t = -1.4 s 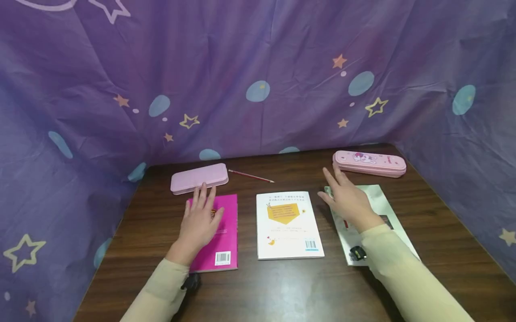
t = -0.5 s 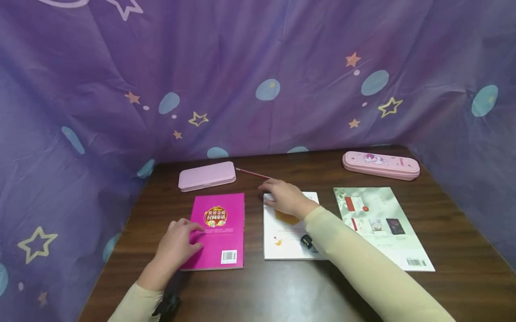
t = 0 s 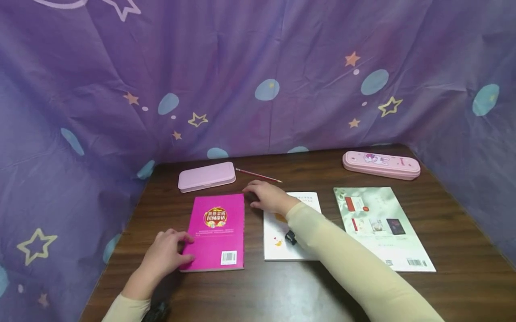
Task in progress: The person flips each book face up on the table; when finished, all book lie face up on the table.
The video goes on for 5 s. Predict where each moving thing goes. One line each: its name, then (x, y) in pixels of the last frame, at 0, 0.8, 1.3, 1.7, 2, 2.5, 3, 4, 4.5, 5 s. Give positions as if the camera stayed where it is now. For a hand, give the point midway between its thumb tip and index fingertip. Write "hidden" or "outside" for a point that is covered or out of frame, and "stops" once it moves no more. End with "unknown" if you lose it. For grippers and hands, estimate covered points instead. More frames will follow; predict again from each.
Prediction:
magenta fairy tale book: (215, 231) (214, 231) (214, 231) (212, 230) (210, 225) (212, 210) (210, 199) (207, 209) (213, 223) (215, 226)
left hand: (202, 248) (197, 258) (198, 257) (195, 257) (193, 255) (186, 241) (180, 224) (174, 221) (184, 239) (186, 244)
right hand: (254, 197) (247, 200) (246, 199) (246, 197) (248, 193) (255, 182) (258, 173) (254, 191) (250, 199) (250, 206)

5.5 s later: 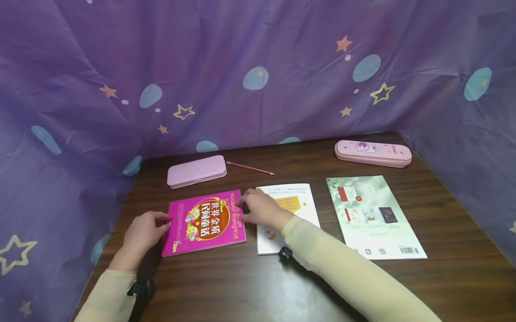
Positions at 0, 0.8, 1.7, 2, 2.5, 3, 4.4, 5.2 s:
left hand: (180, 220) (186, 203) (180, 214) (179, 217) (179, 223) (176, 234) (192, 233) (250, 233)
right hand: (246, 209) (248, 233) (248, 220) (248, 215) (246, 210) (245, 203) (257, 199) (309, 190)

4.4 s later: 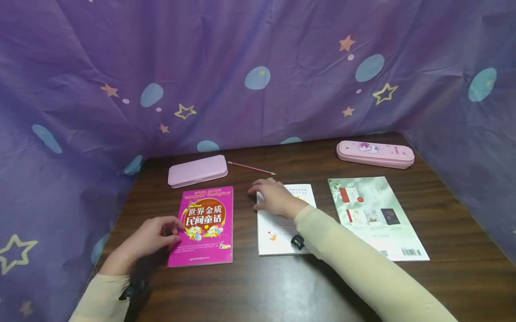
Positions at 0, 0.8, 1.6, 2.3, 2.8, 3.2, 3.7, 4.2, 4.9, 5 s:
white picture book with orange illustration: (289, 218) (289, 218) (289, 218) (290, 219) (291, 220) (290, 220) (287, 216) (285, 210) (280, 198) (279, 198)
left hand: (193, 233) (251, 233) (271, 243) (270, 244) (271, 247) (271, 248) (264, 242) (256, 235) (249, 222) (248, 220)
right hand: (258, 199) (311, 191) (318, 194) (315, 194) (318, 195) (318, 195) (318, 192) (320, 184) (325, 174) (325, 173)

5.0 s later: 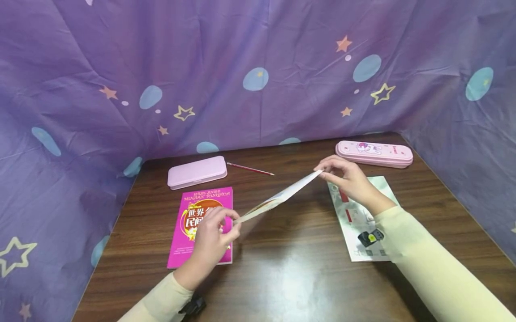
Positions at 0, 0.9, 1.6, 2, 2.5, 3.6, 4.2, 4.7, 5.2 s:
white picture book with orange illustration: (278, 198) (282, 198) (283, 214) (283, 219) stops
left hand: (247, 220) (251, 216) (257, 234) (260, 241) (262, 243) (252, 203) (253, 204) (251, 213) (251, 226)
right hand: (324, 173) (326, 173) (314, 190) (311, 192) (310, 197) (321, 224) (323, 231) (325, 219) (323, 208)

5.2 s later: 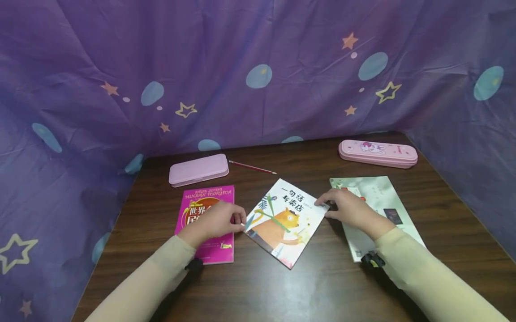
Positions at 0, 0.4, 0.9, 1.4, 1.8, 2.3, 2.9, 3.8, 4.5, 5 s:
left hand: (252, 225) (254, 236) (262, 243) (267, 245) (274, 236) (311, 226) (350, 240) (356, 251) (351, 252) (349, 247)
right hand: (325, 208) (321, 198) (315, 191) (313, 189) (327, 192) (372, 189) (396, 187) (393, 187) (395, 183) (395, 182)

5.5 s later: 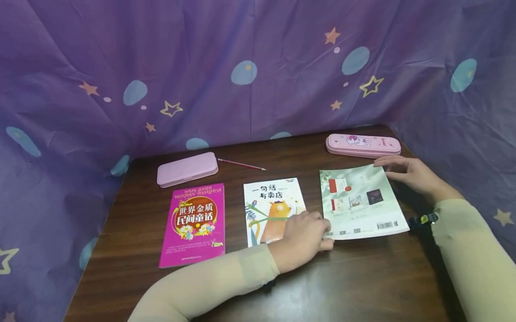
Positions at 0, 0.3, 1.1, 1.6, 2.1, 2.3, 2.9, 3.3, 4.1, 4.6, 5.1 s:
white and pale green magazine: (360, 202) (358, 198) (356, 178) (356, 189) (355, 204) (355, 205) (358, 205) (361, 205) (360, 206) (360, 207) (364, 210)
left hand: (334, 237) (334, 232) (333, 218) (337, 222) (337, 228) (337, 232) (325, 214) (315, 195) (318, 198) (321, 207) (330, 221)
right hand: (382, 169) (384, 162) (389, 143) (381, 156) (375, 177) (373, 179) (386, 195) (401, 211) (404, 208) (405, 198) (401, 187)

